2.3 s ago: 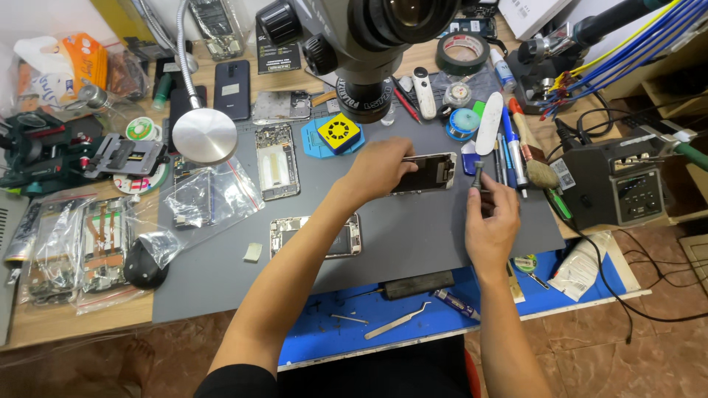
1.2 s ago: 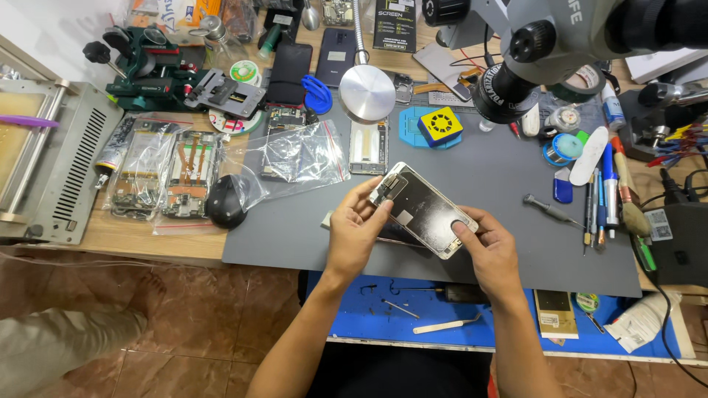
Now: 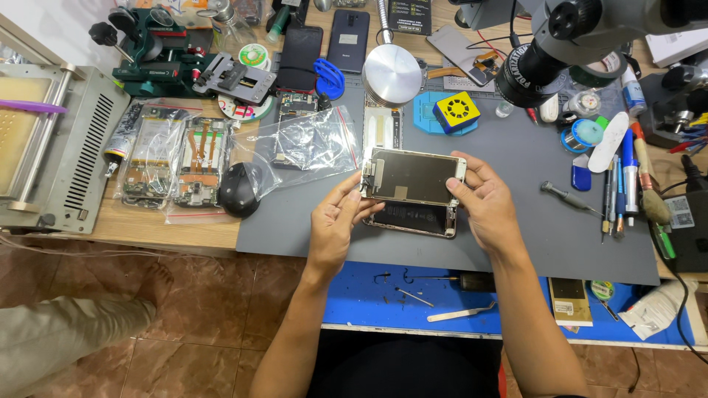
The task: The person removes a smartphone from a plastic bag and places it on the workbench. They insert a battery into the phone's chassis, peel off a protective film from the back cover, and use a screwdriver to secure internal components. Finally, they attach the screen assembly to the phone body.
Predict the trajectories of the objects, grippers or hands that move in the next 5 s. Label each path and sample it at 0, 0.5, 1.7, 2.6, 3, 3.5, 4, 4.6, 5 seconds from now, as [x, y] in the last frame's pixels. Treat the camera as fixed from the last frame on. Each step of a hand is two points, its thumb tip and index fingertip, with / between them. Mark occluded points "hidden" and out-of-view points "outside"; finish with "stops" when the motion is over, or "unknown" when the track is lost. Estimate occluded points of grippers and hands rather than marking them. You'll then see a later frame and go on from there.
white-framed phone screen assembly: [413, 178] [413, 178] [347, 167] [356, 175] [357, 175] [360, 173] stops
left hand: [355, 196]/[361, 176] [378, 205]/[373, 170] [368, 179]/[375, 164] [377, 178]/[380, 165] [377, 180]/[383, 170] [375, 186]/[382, 176] [374, 185]/[377, 168] [372, 187]/[373, 161] [373, 187]/[374, 160]
right hand: [447, 181]/[454, 154] [453, 169]/[455, 139] [401, 216]/[399, 183] [394, 197]/[390, 180] [394, 197]/[389, 184] [391, 198]/[387, 188] [389, 203]/[385, 190] stops

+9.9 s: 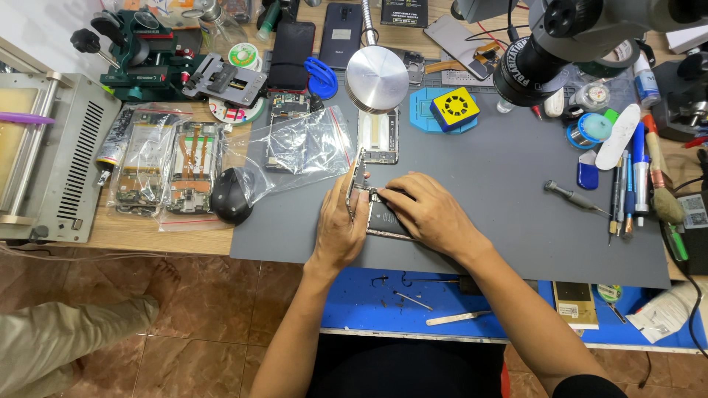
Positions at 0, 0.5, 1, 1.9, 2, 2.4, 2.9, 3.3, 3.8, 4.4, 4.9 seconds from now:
white-framed phone screen assembly: [356, 181] [358, 181] [356, 182] [357, 181] [357, 182] [355, 181] [355, 180] [354, 180] [353, 180] [343, 181] [321, 178]
left hand: [363, 195]/[358, 162] [364, 195]/[358, 162] [364, 195]/[359, 162] [364, 194]/[358, 160] [364, 195]/[358, 161] [365, 195]/[363, 168] [364, 194]/[367, 174] [363, 194]/[365, 176] [362, 194]/[365, 176] [359, 191]/[363, 174] [356, 194]/[354, 174]
right hand: [390, 202]/[383, 194] [387, 203]/[379, 193] [385, 206]/[380, 193] [372, 229]/[376, 198] [368, 235]/[375, 198] [367, 231]/[376, 195] [365, 230]/[375, 195] [366, 222]/[375, 193] [366, 217]/[375, 192] [389, 180]/[383, 176] [386, 171]/[376, 171]

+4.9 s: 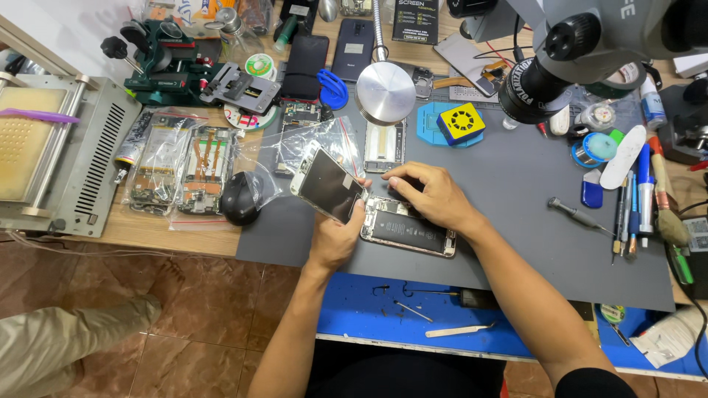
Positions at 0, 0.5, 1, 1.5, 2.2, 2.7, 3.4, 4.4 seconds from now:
white-framed phone screen assembly: [329, 185] [339, 184] [343, 184] [336, 182] [330, 183] [342, 186] [344, 187] [356, 188]
left hand: [362, 201]/[361, 182] [381, 207]/[371, 181] [379, 209]/[372, 189] [375, 204]/[370, 178] [377, 199]/[371, 177] [376, 202]/[372, 180] [384, 197]/[369, 187] [376, 201]/[367, 195]
right hand: [392, 180]/[383, 180] [386, 191]/[384, 192] [383, 198]/[382, 196] [384, 197]/[385, 197] [389, 195]/[389, 195] [387, 196]/[391, 196] [391, 194]/[391, 192] [382, 199]/[384, 196]

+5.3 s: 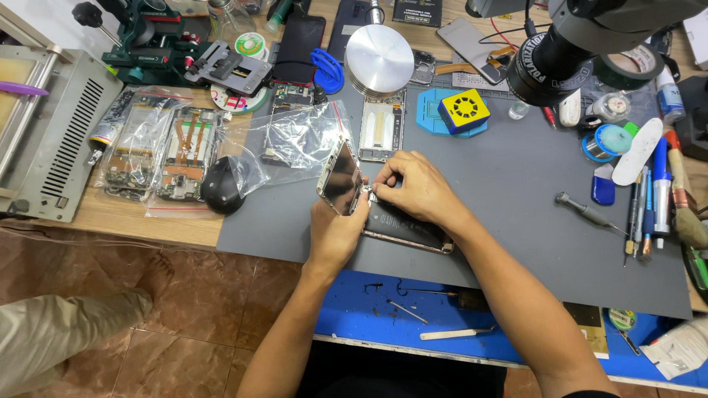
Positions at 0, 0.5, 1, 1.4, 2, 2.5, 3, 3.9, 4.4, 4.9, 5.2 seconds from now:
white-framed phone screen assembly: [341, 178] [342, 179] [340, 178] [351, 172] [353, 167] [352, 170] [358, 175] [351, 168] [346, 177] [349, 173] [359, 172]
left hand: [369, 189]/[365, 183] [370, 189]/[366, 187] [365, 189]/[360, 183] [368, 195]/[357, 174] [366, 196]/[353, 172] [365, 198]/[354, 167] [364, 197]/[355, 163] [370, 193]/[356, 171] [370, 192]/[360, 189] [370, 194]/[358, 181] [364, 199]/[356, 166]
right hand: [374, 190]/[381, 186] [372, 191]/[383, 186] [390, 190]/[381, 185] [391, 195]/[383, 193] [392, 197]/[388, 197] [391, 202]/[383, 197] [388, 201]/[379, 197] [378, 203]/[384, 202] [388, 194]/[384, 187] [379, 188]/[384, 187] [377, 195]/[381, 189]

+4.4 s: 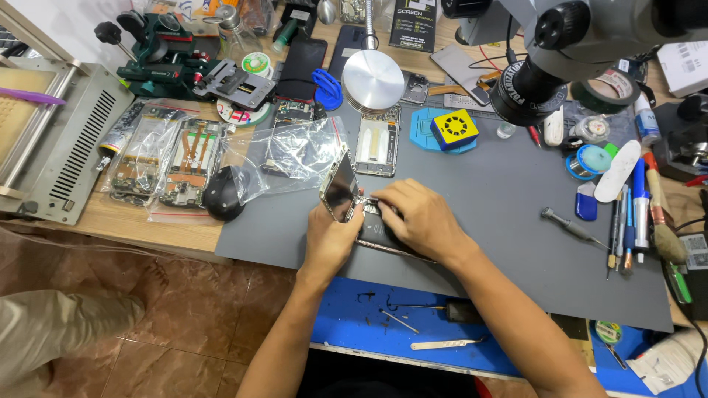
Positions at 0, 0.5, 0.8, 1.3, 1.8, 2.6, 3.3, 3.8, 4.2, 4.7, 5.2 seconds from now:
white-framed phone screen assembly: [341, 188] [344, 184] [353, 184] [353, 185] [355, 186] [356, 187] [356, 187] [355, 188] [344, 189] [334, 191] [335, 192]
left hand: [363, 203]/[354, 200] [363, 204]/[352, 192] [357, 209]/[350, 177] [359, 209]/[350, 175] [358, 209]/[351, 174] [358, 210]/[351, 173] [358, 209]/[349, 173] [358, 208]/[349, 171] [360, 207]/[345, 185] [362, 193]/[357, 187] [360, 192]/[357, 193]
right hand: [380, 205]/[376, 198] [372, 199]/[377, 199] [370, 206]/[374, 200] [373, 207]/[376, 202] [374, 205]/[376, 202] [374, 203]/[375, 202] [374, 203]/[376, 200] [373, 204]/[375, 200] [372, 205]/[375, 201] [368, 206]/[374, 204] [366, 202]/[380, 202]

